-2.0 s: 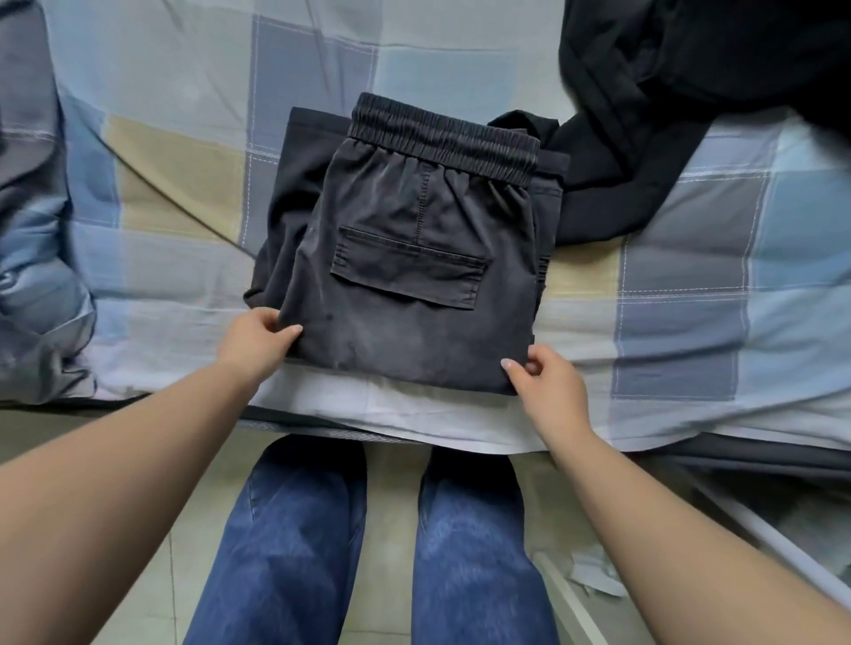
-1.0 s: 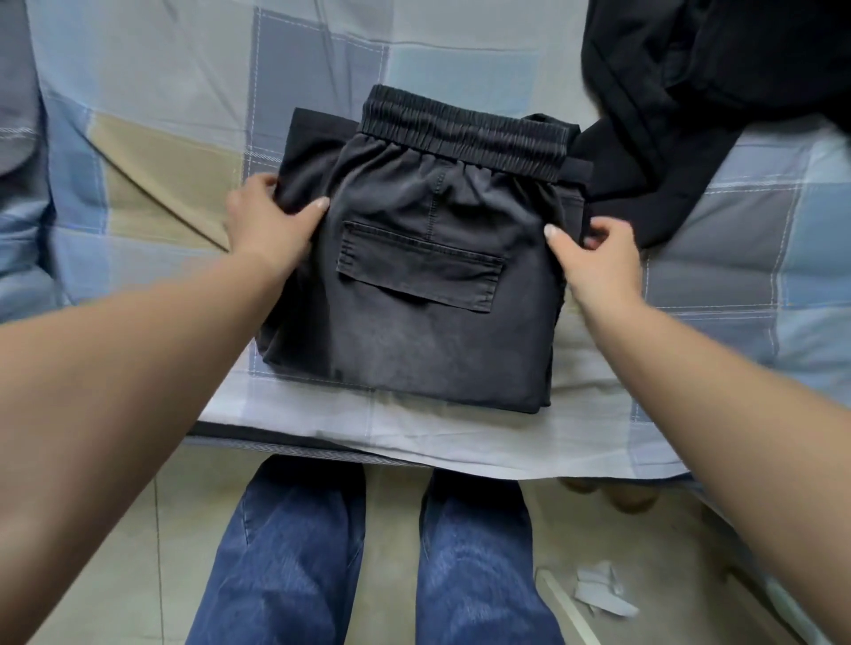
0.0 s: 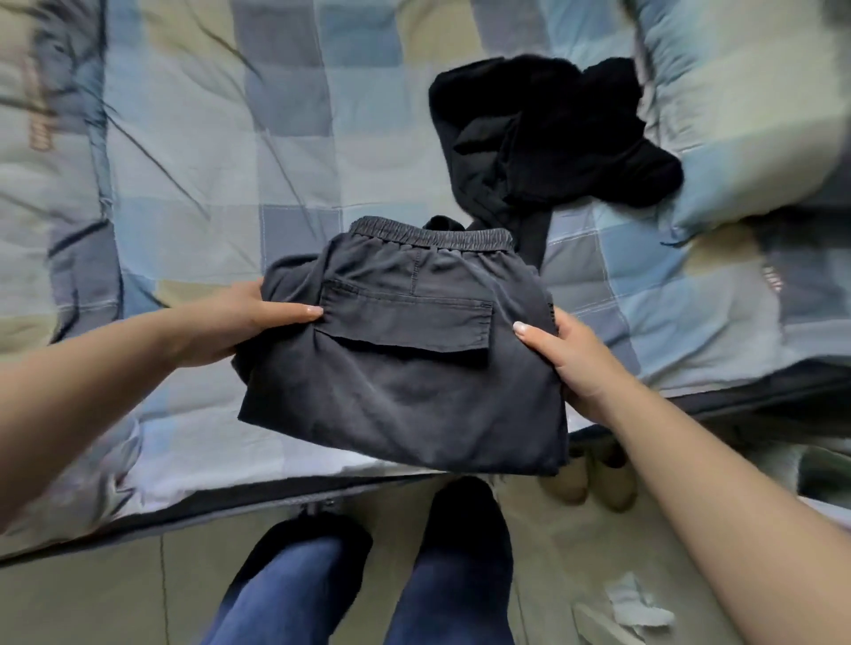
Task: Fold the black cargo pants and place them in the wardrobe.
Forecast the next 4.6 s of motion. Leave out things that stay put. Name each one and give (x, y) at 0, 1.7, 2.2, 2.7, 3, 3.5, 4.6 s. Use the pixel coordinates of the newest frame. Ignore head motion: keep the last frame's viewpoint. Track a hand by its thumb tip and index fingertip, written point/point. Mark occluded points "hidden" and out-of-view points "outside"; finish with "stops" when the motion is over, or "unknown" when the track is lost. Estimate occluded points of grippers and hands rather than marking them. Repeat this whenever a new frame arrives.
black cargo pants with elastic waistband: (410, 346) hidden hidden hidden hidden outside hidden

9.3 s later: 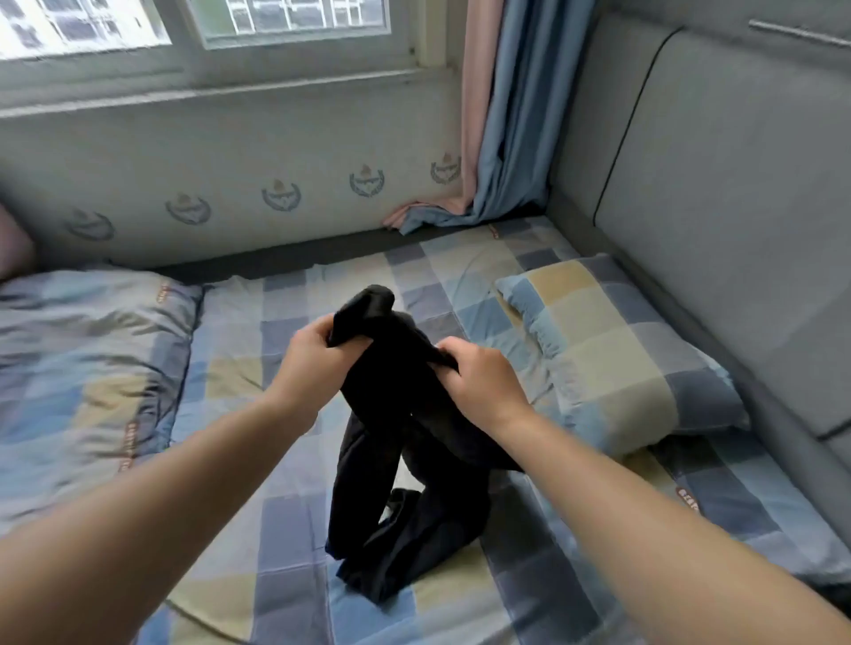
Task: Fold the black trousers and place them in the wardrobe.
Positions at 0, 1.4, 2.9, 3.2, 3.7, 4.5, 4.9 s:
black trousers with button waist: (412, 432) (127, 498) (209, 486) (49, 532) (122, 401) (227, 364) (287, 339)

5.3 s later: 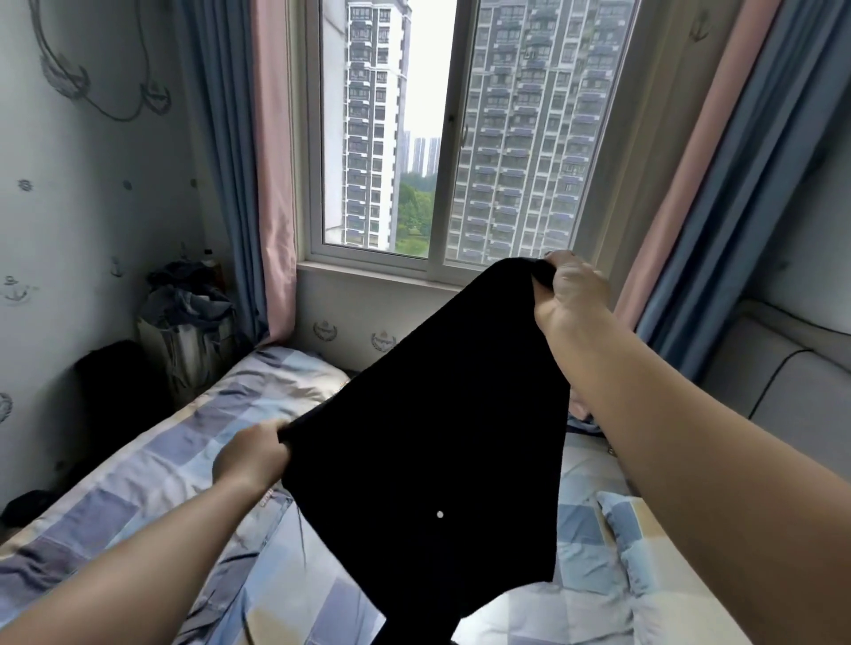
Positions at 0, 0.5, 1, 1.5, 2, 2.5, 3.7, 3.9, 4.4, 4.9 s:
black trousers with button waist: (439, 459) (456, 363) (435, 344) (282, 546) (179, 617) outside outside outside stops
left hand: (285, 441)/(290, 444) (317, 218)/(326, 212) (247, 198)/(249, 187) (22, 560)/outside outside outside (30, 575)/(54, 563) (45, 556)/(62, 547) (204, 557)/(215, 557) (373, 628)/(379, 631)
right hand: (535, 260)/(553, 257) (677, 169)/(676, 171) (581, 129)/(573, 90) (313, 376)/(306, 367) (160, 427)/(157, 422) (94, 556)/(94, 558) (42, 607)/(48, 598) (75, 569)/(80, 562) (272, 580)/(259, 583) outside

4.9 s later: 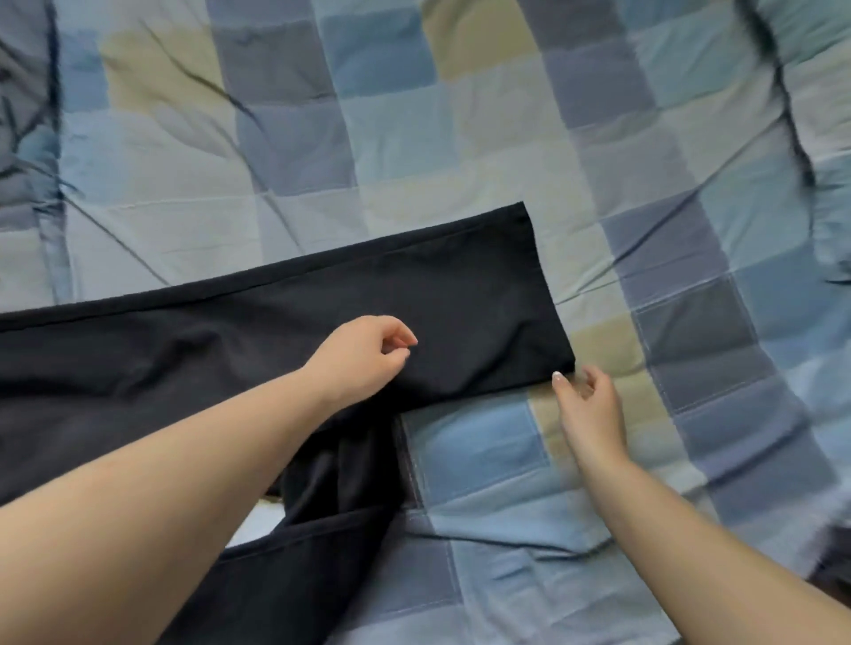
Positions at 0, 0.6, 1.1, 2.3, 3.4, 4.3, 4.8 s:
black trousers with button waist: (173, 372) (456, 359) (349, 368) (110, 475) (398, 475) (191, 430) (191, 430)
left hand: (405, 347)/(417, 344) (508, 256)/(521, 239) (516, 248)/(520, 216) (491, 572)/(502, 542) (561, 390)/(560, 375) (167, 555)/(173, 528) outside
right hand: (552, 373)/(576, 366) (557, 362)/(552, 356) (574, 362)/(581, 352) (491, 520)/(502, 474) (644, 540)/(645, 509) outside outside

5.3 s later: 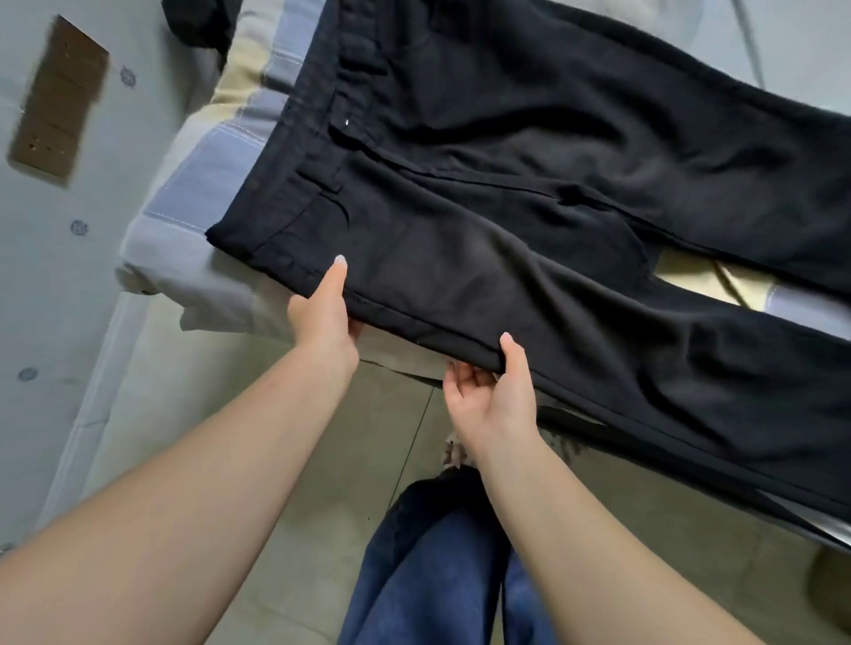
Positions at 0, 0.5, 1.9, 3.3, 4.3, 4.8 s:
black trousers with button waist: (585, 226) (572, 233) (574, 194) (658, 197) (722, 241) (678, 203)
left hand: (346, 258)/(314, 284) (296, 247)/(282, 261) outside outside outside outside
right hand: (491, 329)/(478, 334) (495, 351)/(485, 361) (595, 7)/(589, 4) outside outside outside

